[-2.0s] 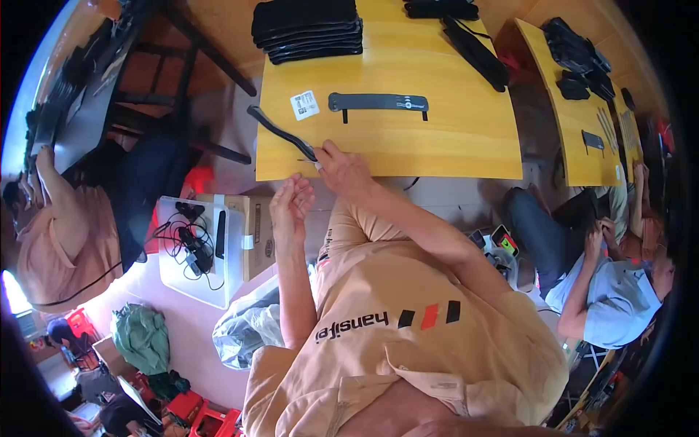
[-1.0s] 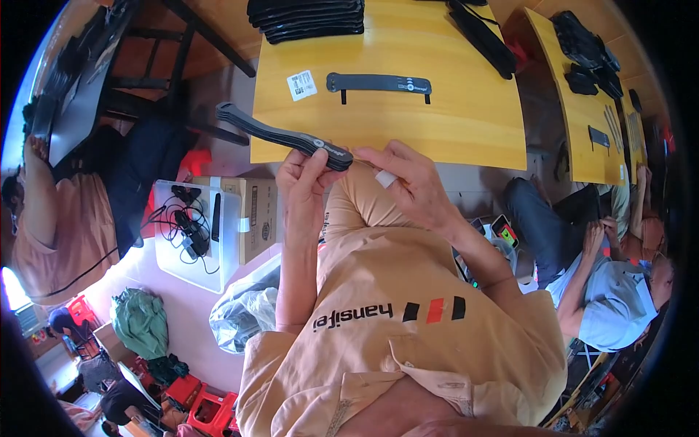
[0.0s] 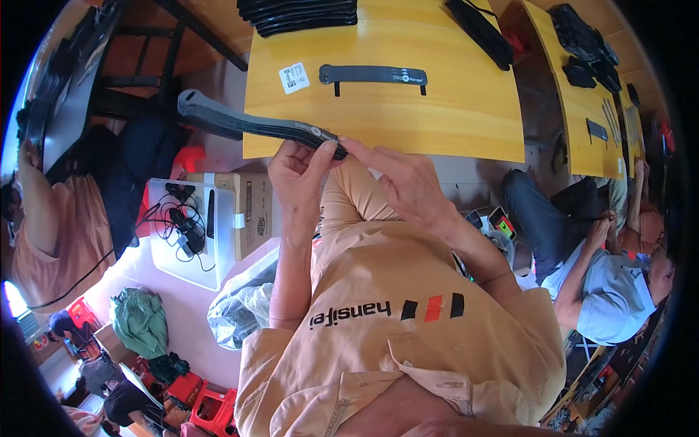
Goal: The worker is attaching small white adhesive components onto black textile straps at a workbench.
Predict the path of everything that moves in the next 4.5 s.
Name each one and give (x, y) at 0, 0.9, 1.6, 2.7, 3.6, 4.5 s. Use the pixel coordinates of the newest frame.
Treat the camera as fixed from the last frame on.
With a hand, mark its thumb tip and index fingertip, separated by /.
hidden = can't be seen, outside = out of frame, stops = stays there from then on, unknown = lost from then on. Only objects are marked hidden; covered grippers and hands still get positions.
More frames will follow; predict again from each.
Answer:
bundle of black straps: (265, 127) (269, 118) (272, 119) (303, 117) (351, 144) (367, 153)
small orange-handled screwdriver: hidden hidden (347, 150) (393, 153) (410, 184) (407, 188)
left hand: (330, 144)/(324, 134) (336, 138)/(340, 137) (334, 137)/(338, 139) (344, 154)/(347, 159) (372, 196)/(381, 199) (373, 192)/(381, 213)
right hand: (387, 170)/(351, 139) (373, 168)/(354, 137) (381, 162)/(348, 128) (382, 162)/(367, 143) (397, 179)/(406, 201) (393, 190)/(398, 207)

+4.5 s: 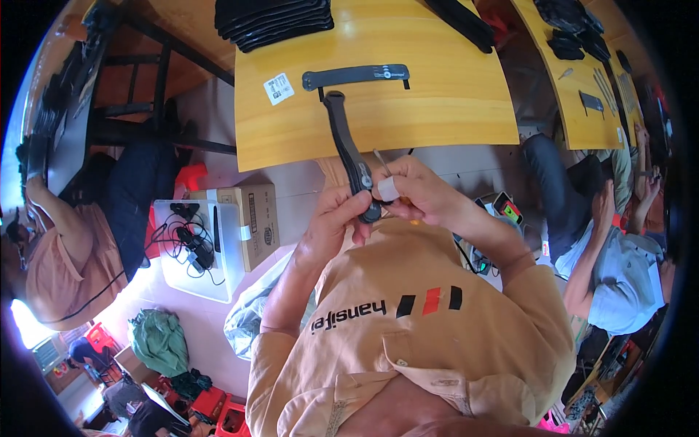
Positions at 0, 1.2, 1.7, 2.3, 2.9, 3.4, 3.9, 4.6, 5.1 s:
bundle of black straps: (348, 154) (261, 118) stops
black strap with white logo: hidden (479, 129) (449, 125) (337, 152) (366, 125) (359, 86) stops
small orange-handled screwdriver: (394, 184) (528, 144) (523, 138) (442, 154) (453, 131) (435, 81) (428, 78) stops
left hand: (361, 191)/(373, 211) (280, 144)/(270, 140) (269, 143)/(263, 149) (367, 137)/(376, 139) (319, 125)/(324, 122) (306, 93)/(306, 99) (308, 89)/(303, 90) stops
right hand: (380, 187)/(388, 203) (512, 149)/(524, 154) (503, 142)/(504, 133) (414, 162)/(411, 148) (434, 124)/(431, 124) (416, 82)/(417, 83) (411, 80)/(411, 82) stops

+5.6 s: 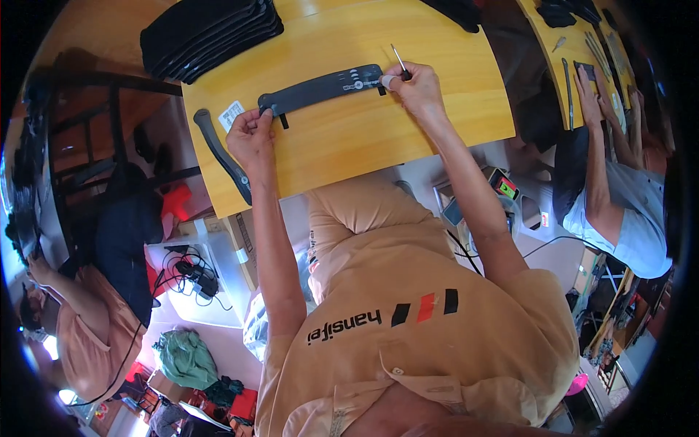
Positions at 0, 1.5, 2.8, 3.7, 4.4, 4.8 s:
left hand: (268, 109)/(263, 111) (267, 110)/(264, 114) (267, 109)/(264, 114) (268, 108)/(255, 113) (353, 120)/(335, 84) (312, 121)/(285, 95)
right hand: (384, 77)/(387, 80) (383, 79)/(387, 81) (384, 79)/(386, 80) (385, 75)/(386, 74) (383, 94)/(376, 80) (388, 93)/(381, 76)

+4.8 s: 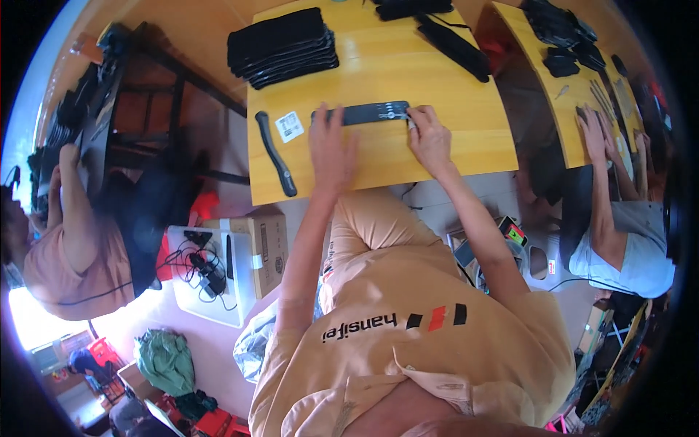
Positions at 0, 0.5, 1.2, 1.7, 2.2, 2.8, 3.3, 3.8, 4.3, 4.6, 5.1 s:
bundle of black straps: (273, 154) (271, 158) (304, 170) (280, 177) (285, 174) (281, 174) (294, 174) (290, 180) (294, 181) (290, 176) (294, 172)
left hand: (353, 137)/(336, 112) (283, 170)/(279, 176) (324, 182)/(334, 172) (303, 187)/(310, 173) (315, 185)/(317, 174) (324, 182)/(320, 175) (326, 183)/(326, 179) (334, 185)/(328, 183) (341, 186)/(351, 192) (345, 190)/(353, 194) (349, 196)/(355, 195)
right hand: (414, 126)/(411, 112) (417, 125)/(413, 112) (363, 205)/(346, 191) (388, 210)/(351, 187) (391, 207)/(348, 186) (391, 201)/(351, 182) (395, 202)/(352, 188) (392, 202)/(351, 188) (382, 201)/(355, 185) (383, 205)/(352, 187) (389, 206)/(351, 188)

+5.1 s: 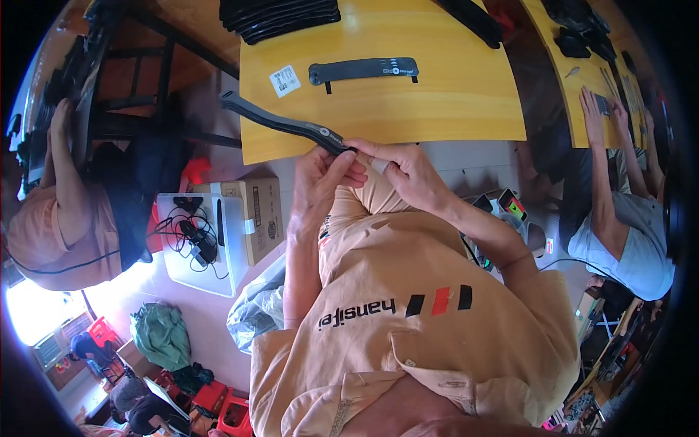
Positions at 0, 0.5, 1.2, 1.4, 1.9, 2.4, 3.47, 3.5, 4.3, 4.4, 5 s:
bundle of black straps: (288, 126) (289, 126) (341, 149) (349, 146) (346, 141) (350, 143) (360, 159) (360, 155) (254, 120) (267, 111) (270, 105)
black strap with white logo: hidden hidden hidden hidden hidden hidden (376, 180) (380, 168) (509, 87) (513, 110) (477, 101)
small orange-handled screwdriver: hidden hidden (371, 207) (373, 204) (382, 203) (404, 169) (420, 184) (430, 176) (560, 118) (557, 126) (532, 125)
left hand: (349, 152)/(355, 151) (348, 154)/(353, 156) (361, 215)/(360, 226) (363, 215)/(364, 226) (372, 206)/(372, 222) (373, 196)/(378, 212) (340, 202)/(339, 227) (330, 209)/(326, 233) (256, 151)/(271, 161) (270, 137)/(287, 149) (278, 148)/(311, 164)
right hand: (392, 165)/(352, 143) (389, 172)/(350, 146) (384, 216)/(392, 199) (384, 218)/(391, 201) (394, 210)/(396, 201) (396, 189)/(398, 195) (397, 161)/(398, 178) (414, 141)/(410, 156) (574, 106)/(566, 121) (556, 122)/(554, 134) (513, 122)/(520, 117)

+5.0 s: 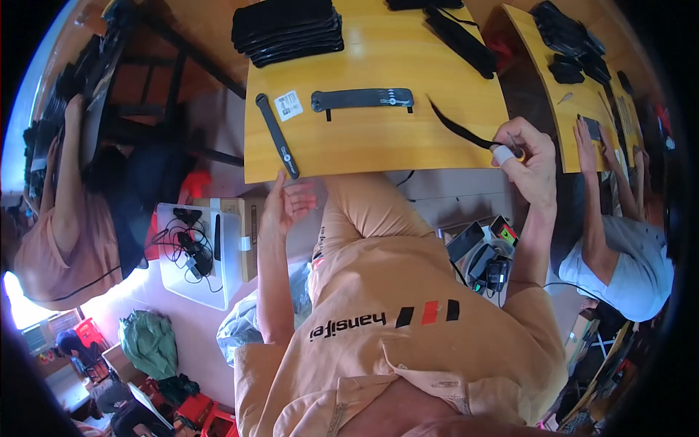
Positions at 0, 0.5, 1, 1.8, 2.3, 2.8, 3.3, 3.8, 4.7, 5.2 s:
black strap with white logo: (463, 132) (357, 176) (361, 163) (362, 110) stops
small orange-handled screwdriver: (516, 153) (439, 185) (445, 159) (435, 112) (432, 111) stops
left hand: (277, 171)/(308, 188) (352, 162)/(374, 163) (336, 156)/(339, 149) (312, 114)/(310, 112) (315, 109)/(312, 110) unknown
right hand: (497, 151)/(504, 146) (424, 190)/(416, 184) (425, 159)/(423, 158) (414, 112)/(417, 110) stops

